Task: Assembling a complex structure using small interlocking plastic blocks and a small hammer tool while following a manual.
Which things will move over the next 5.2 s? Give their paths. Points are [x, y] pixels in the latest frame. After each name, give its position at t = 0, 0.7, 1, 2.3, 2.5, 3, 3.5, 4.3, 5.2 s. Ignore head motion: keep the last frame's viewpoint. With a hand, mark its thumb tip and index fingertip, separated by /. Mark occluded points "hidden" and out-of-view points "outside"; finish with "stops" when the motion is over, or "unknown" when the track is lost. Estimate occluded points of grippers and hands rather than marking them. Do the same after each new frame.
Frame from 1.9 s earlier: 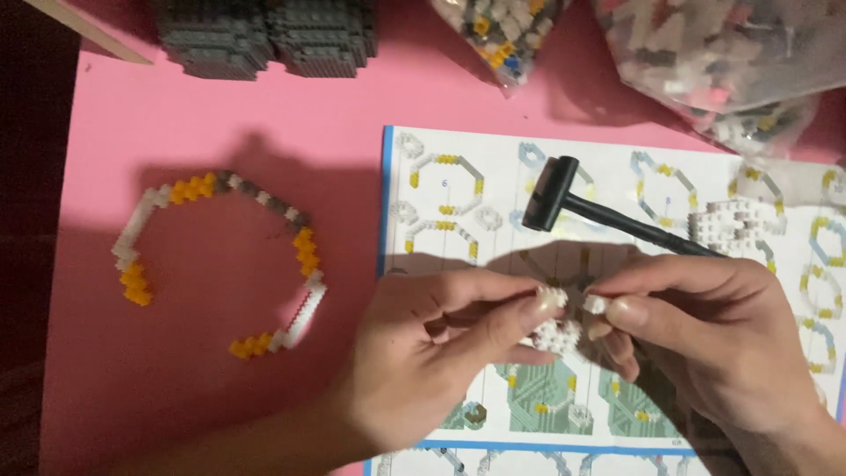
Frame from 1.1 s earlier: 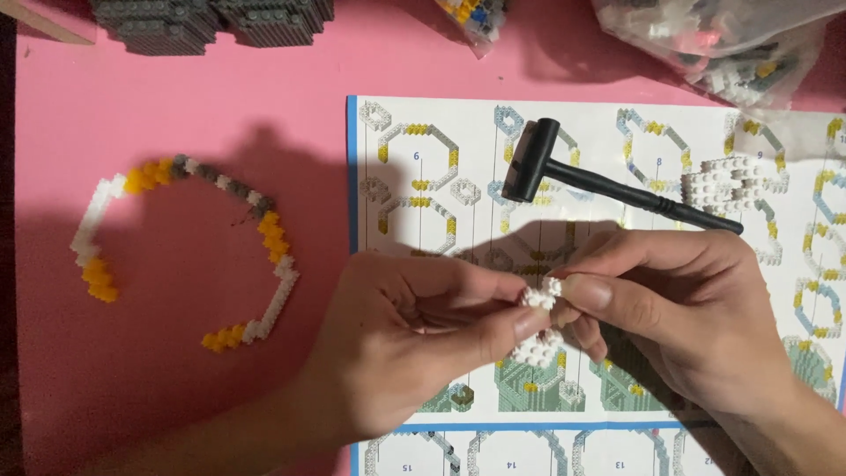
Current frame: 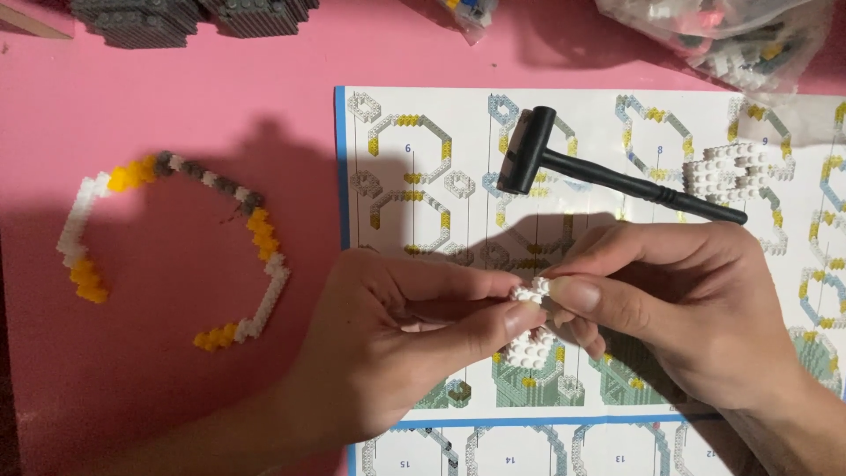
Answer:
small black hammer: [592, 172] [592, 172] [592, 172] [643, 300] [650, 298] [686, 166] [583, 133] [589, 147] [577, 138]
white block assembly: [529, 324] [530, 327] [534, 321] [532, 310] [535, 309] [531, 305] [525, 307] [512, 311] [530, 327]
left hand: [527, 321]/[539, 284] [528, 325]/[543, 304] [539, 321]/[541, 308] [488, 297]/[460, 275] [496, 299]/[464, 276] [541, 354]/[508, 280] [518, 337]/[503, 375] [484, 313]/[521, 270] [510, 276]/[543, 295]
right hand: [567, 291]/[553, 286] [562, 307]/[550, 291] [574, 286]/[567, 264] [716, 214]/[776, 286] [739, 205]/[780, 279] [796, 124]/[713, 180] [652, 155]/[660, 127] [648, 175]/[649, 139] [701, 163]/[731, 127]

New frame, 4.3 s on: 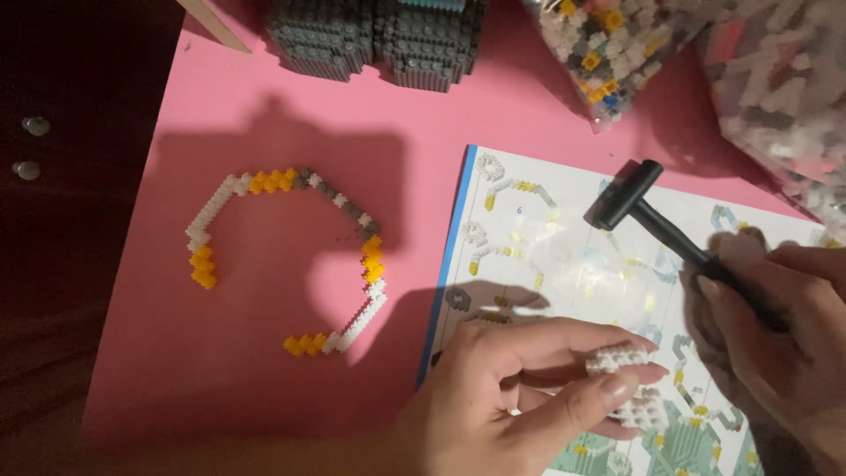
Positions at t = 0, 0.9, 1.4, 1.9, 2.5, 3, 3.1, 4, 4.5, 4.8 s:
white block assembly: [632, 387] [633, 403] [624, 391] [629, 385] [632, 390] [665, 410] [672, 417] [653, 405] [643, 387] [642, 384]
tiny white block: hidden hidden hidden hidden hidden [790, 337] [771, 372] [699, 361] [696, 349] [695, 349]
left hand: [618, 387]/[632, 348] [628, 354]/[642, 374] [618, 352]/[635, 357] [622, 340]/[631, 359] [626, 347]/[643, 353] [646, 370]/[666, 378] [649, 380]/[669, 387] [634, 373]/[653, 374] [624, 365]/[639, 351] [623, 364]/[634, 348]
right hand: [725, 275]/[734, 244] [807, 286]/[840, 261] outside outside outside [776, 383]/[772, 342] [776, 402]/[752, 364] [693, 373]/[700, 358] [686, 364]/[734, 335] [691, 369]/[694, 348]

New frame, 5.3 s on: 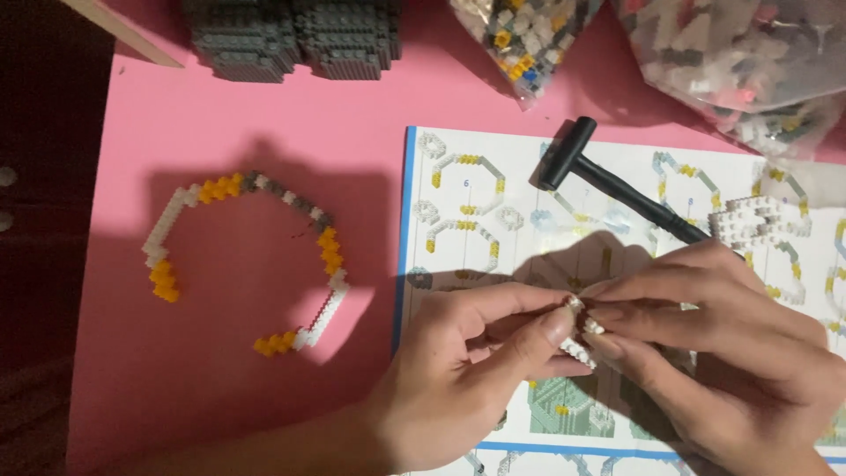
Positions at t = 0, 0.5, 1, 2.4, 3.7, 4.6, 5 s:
white block assembly: [576, 344] [578, 337] [576, 337] [580, 335] [577, 337] [586, 349] [589, 355]
left hand: [565, 322]/[591, 305] [555, 335]/[568, 301] [559, 330]/[574, 303] [563, 326]/[587, 312] [557, 322]/[585, 325] [570, 330]/[586, 360] [573, 332]/[553, 382]
right hand: [598, 338]/[600, 318] [586, 329]/[591, 313] [600, 338]/[585, 305] [599, 331]/[600, 306] [605, 341]/[596, 315] [616, 355]/[607, 330] [615, 352]/[610, 334]

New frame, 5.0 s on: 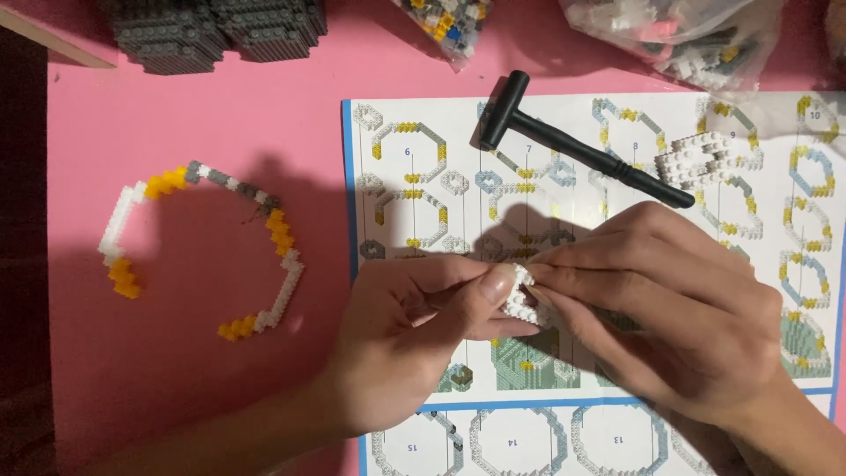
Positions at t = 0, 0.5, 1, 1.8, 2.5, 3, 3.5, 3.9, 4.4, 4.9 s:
tiny white block: [527, 280] [533, 278] [532, 280] [533, 279] [530, 279] [529, 280] [527, 282] [524, 283] [523, 287] [542, 290]
left hand: [500, 277]/[491, 330] [500, 272]/[489, 331] [502, 273]/[483, 333] [500, 275]/[492, 331] [497, 277]/[487, 333] [501, 277]/[493, 332] [501, 277]/[493, 335] [507, 284]/[488, 339] [513, 290]/[482, 341] [526, 321]/[529, 287]

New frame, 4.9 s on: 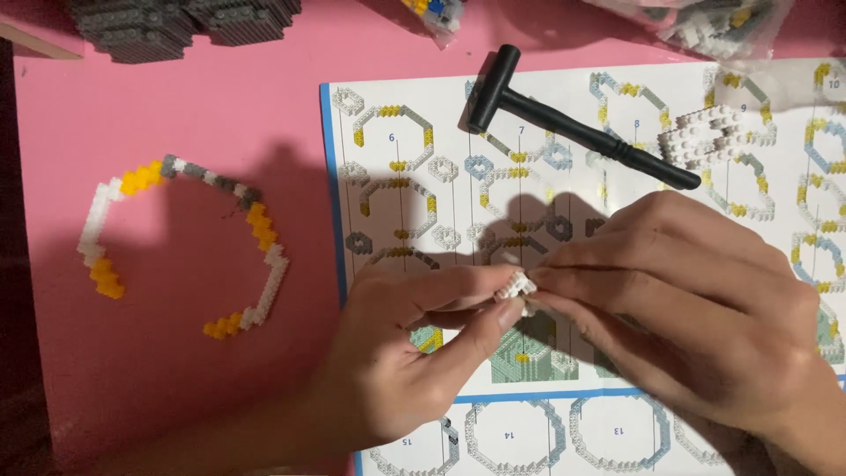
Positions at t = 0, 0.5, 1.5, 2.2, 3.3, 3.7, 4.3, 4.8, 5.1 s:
small black hammer: [558, 123] [558, 123] [558, 123] [558, 123] [562, 127] [577, 123] [631, 105] [669, 206] [607, 221]
white block assembly: [516, 288] [518, 291] [528, 299] [517, 284] [510, 292] [494, 301] [489, 309] [487, 304] [495, 300]
tiny white block: [529, 286] [541, 293] [545, 303] [530, 284] hidden hidden hidden hidden hidden
left hand: [514, 317]/[519, 281] [507, 305]/[496, 211] [519, 314]/[537, 275] [514, 302]/[531, 268] [509, 276]/[527, 252] [505, 259]/[493, 247] [508, 303]/[499, 267] [501, 282]/[472, 266] [495, 288]/[495, 251]
right hand: [537, 301]/[542, 276] [557, 312]/[556, 262] [551, 316]/[537, 291] [540, 295]/[526, 280] [622, 186]/[620, 167] [665, 157]/[674, 147] [734, 174]/[734, 144] [761, 119]/[762, 230] [703, 134]/[765, 225]

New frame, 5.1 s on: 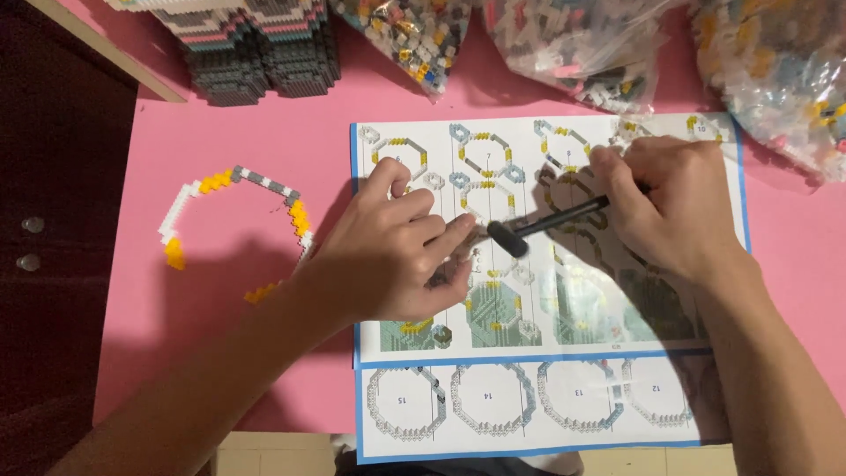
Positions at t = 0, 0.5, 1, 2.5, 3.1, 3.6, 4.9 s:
small black hammer: [555, 221] [548, 235] [559, 211] [570, 205] [539, 215] [541, 234] [472, 160]
white block assembly: [469, 258] [463, 251] [463, 247] [462, 246] [460, 246] [466, 245] [500, 242]
left hand: [469, 249]/[468, 222] [476, 282]/[463, 229] [475, 283]/[459, 224] [477, 289]/[461, 223] [477, 288]/[460, 222] [482, 290]/[455, 219] [518, 293]/[478, 234]
right hand: [603, 150]/[652, 208] [581, 171]/[603, 226] [602, 154]/[655, 210] [621, 163]/[597, 169] [587, 168]/[636, 206] [584, 178]/[643, 222] [503, 279]/[499, 272]

